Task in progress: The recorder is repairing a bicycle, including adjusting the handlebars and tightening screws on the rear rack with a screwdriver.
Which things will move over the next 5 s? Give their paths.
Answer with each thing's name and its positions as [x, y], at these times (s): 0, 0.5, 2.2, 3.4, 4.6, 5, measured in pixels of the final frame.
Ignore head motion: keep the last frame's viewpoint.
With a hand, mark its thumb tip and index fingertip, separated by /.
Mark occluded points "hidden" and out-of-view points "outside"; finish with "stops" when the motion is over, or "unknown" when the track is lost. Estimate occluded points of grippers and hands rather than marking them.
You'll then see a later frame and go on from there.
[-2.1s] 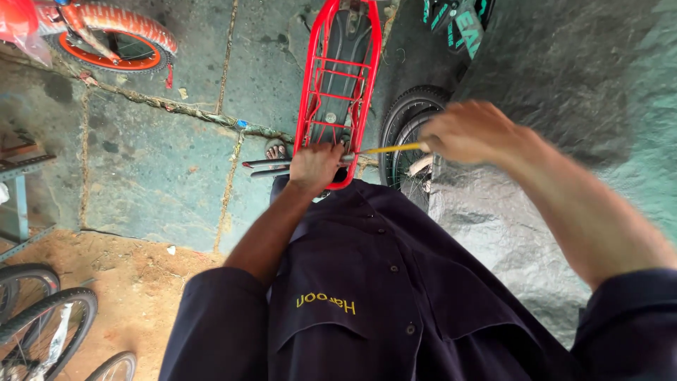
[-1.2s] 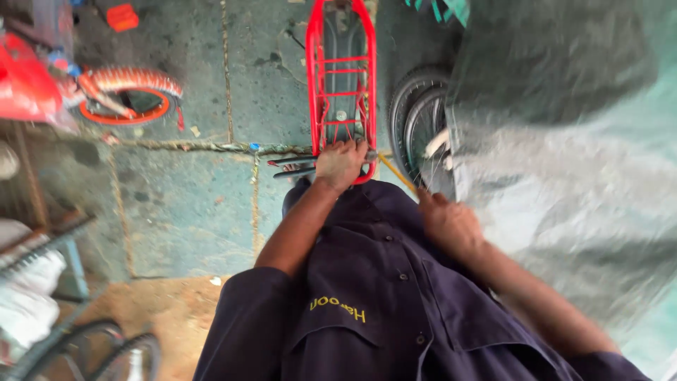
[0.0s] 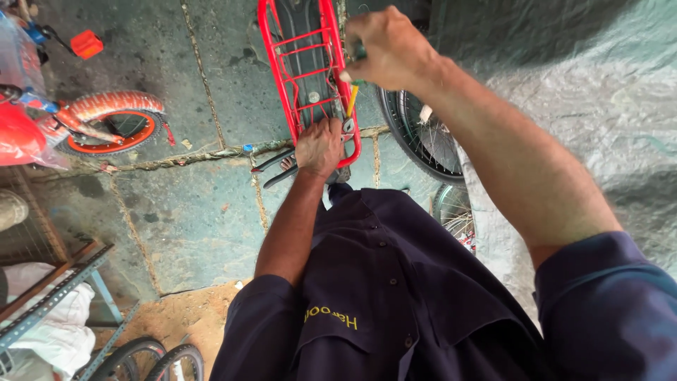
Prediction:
yellow screwdriver with green handle: [353, 93] [348, 77] [355, 69] hidden [349, 168] [342, 169]
black-handled pliers: [298, 157] [297, 157] [297, 161] [313, 140] [317, 67] [312, 69]
left hand: [336, 136]/[334, 131] [337, 142]/[332, 133] [332, 136]/[332, 135] [322, 143]/[310, 122] [341, 91]/[324, 34] [338, 96]/[315, 37]
right hand: [340, 84]/[347, 54] [330, 40]/[341, 20] [343, 16]/[355, 21] [369, 138]/[367, 131] [345, 193]/[351, 206] [340, 198]/[347, 210]

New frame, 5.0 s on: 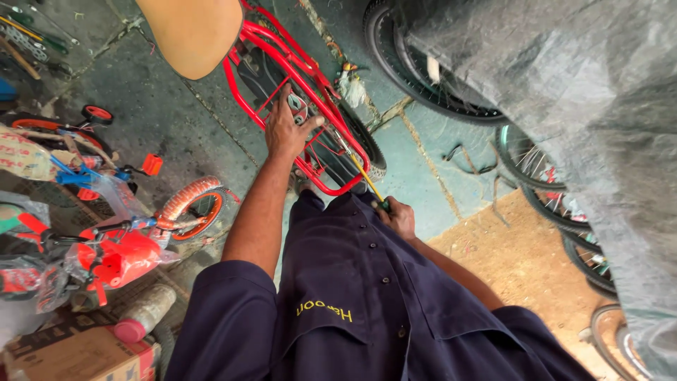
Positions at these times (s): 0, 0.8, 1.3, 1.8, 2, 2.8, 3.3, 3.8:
yellow screwdriver with green handle: [365, 177] [360, 180] [357, 183] [361, 183] [379, 174] [417, 271] [372, 235] [329, 224]
black-handled pliers: [294, 111] [290, 120] [288, 125] [289, 118] [287, 117] [263, 117] [244, 105] [273, 145]
left hand: [326, 122]/[284, 84] [315, 125]/[278, 88] [314, 128]/[276, 92] [319, 122]/[278, 89] [315, 122]/[280, 90] [281, 129]/[280, 101] [273, 112]/[269, 94] [282, 157]/[288, 148]
right hand: [373, 204]/[386, 211] [372, 205]/[382, 209] [370, 207]/[382, 213] [376, 211]/[386, 205] [398, 196]/[398, 185] [410, 274]/[412, 267] [362, 269]/[366, 265] [336, 256]/[344, 248]

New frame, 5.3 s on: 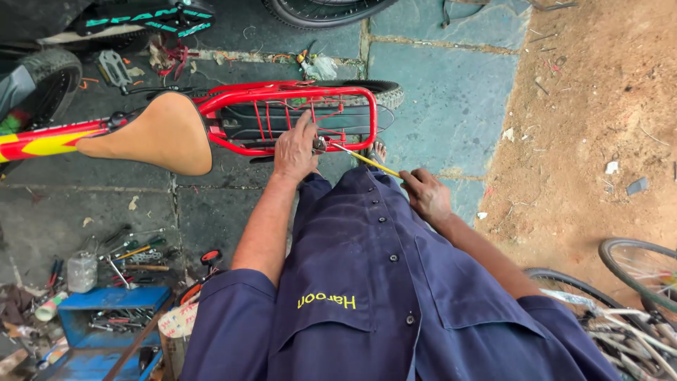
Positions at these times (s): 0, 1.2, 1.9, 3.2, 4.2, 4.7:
yellow screwdriver with green handle: [376, 165] [381, 147] [377, 128] [380, 121] [383, 156] [389, 197]
black-handled pliers: [298, 150] [279, 149] [276, 135] [273, 127] [277, 127] [323, 128]
left hand: [314, 155]/[316, 126] [312, 143]/[317, 109] [318, 154]/[319, 87] [316, 149]/[318, 81] [318, 148]/[322, 84] [339, 138]/[350, 134]
right hand: [403, 186]/[402, 176] [400, 151]/[422, 144] [400, 122]/[419, 109] [411, 105]/[414, 100] [420, 170]/[418, 158] [406, 220]/[407, 213]

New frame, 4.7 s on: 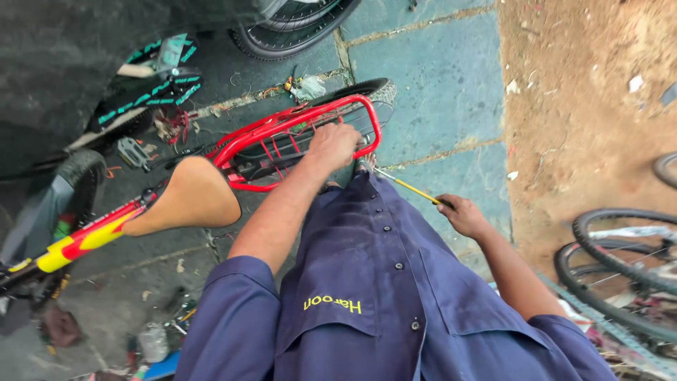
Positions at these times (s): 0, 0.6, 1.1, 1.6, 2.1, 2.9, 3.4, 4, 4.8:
yellow screwdriver with green handle: [413, 189] [404, 175] [407, 172] [409, 161] [391, 151] [382, 166] [354, 198] [341, 181] [377, 172]
black-handled pliers: [330, 146] [298, 129] [301, 131] [324, 147] [301, 146] [296, 144] [239, 131] [228, 134] [222, 127]
left hand: [348, 150]/[356, 142] [338, 142]/[335, 142] [337, 151]/[337, 149] [338, 158]/[343, 149] [338, 151]/[337, 142] [336, 150]/[331, 142] [289, 127]/[287, 118] [273, 135]/[278, 125] [264, 133]/[273, 117]
right hand: [437, 206]/[435, 199] [426, 191]/[426, 185] [430, 185]/[427, 180] [431, 172]/[431, 168] [411, 156]/[418, 153] [398, 180]/[402, 185] [340, 215]/[343, 204] [320, 189]/[325, 190] [391, 186]/[391, 182]

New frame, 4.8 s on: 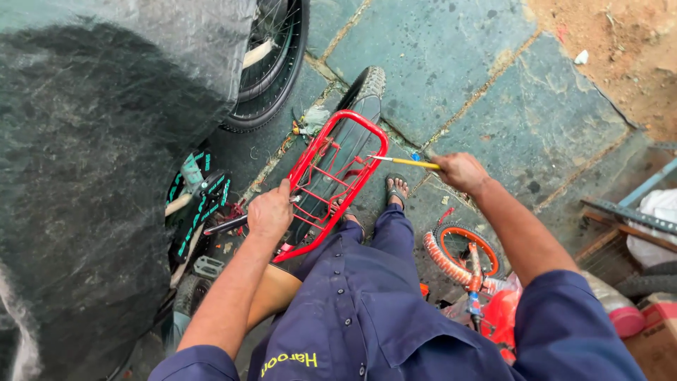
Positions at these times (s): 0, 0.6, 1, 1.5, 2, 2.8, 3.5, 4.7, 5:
yellow screwdriver with green handle: [413, 163] [411, 151] [415, 138] [419, 146] [424, 148] [382, 188] [387, 149] [394, 125] [391, 127]
black-handled pliers: [249, 218] [253, 220] [255, 221] [263, 216] [286, 218] [339, 245] [333, 229] [323, 215] [326, 217]
left hand: [285, 199]/[285, 181] [286, 202]/[286, 185] [289, 200]/[288, 188] [294, 193]/[293, 188] [310, 208]/[303, 195] [331, 206]/[321, 207] [320, 199]/[323, 195] [334, 196]/[328, 204] [334, 199]/[327, 206]
right hand: [436, 168]/[433, 163] [441, 146]/[448, 145] [452, 124]/[451, 123] [464, 139]/[469, 141] [473, 160]/[463, 143] [420, 183]/[407, 178] [418, 133]/[409, 129] [414, 102]/[422, 83] [413, 104]/[421, 86]

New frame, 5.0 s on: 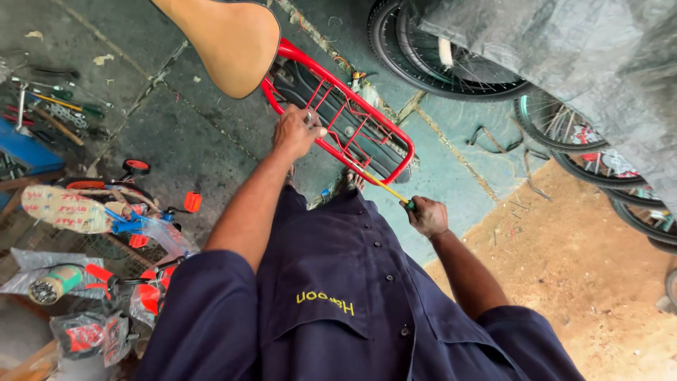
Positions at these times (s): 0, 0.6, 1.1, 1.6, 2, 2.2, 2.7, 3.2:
yellow screwdriver with green handle: [383, 185] [379, 196] [383, 194] [409, 237] [405, 228] [275, 156] [158, 199] [197, 247]
black-handled pliers: [305, 125] [285, 151] [278, 149] [279, 144] [293, 130] [241, 150] [138, 199] [165, 247]
left hand: [324, 135]/[315, 126] [328, 139]/[317, 130] [324, 138]/[311, 128] [327, 137]/[317, 127] [316, 136]/[310, 128] [267, 136]/[269, 131] [145, 177]/[151, 184] [164, 227]/[177, 232]
right hand: [401, 204]/[415, 209] [395, 211]/[408, 215] [397, 221]/[404, 209] [410, 264]/[418, 257] [395, 265]/[403, 254] [316, 193]/[305, 163] [309, 125]/[307, 113] [296, 133]/[296, 118]

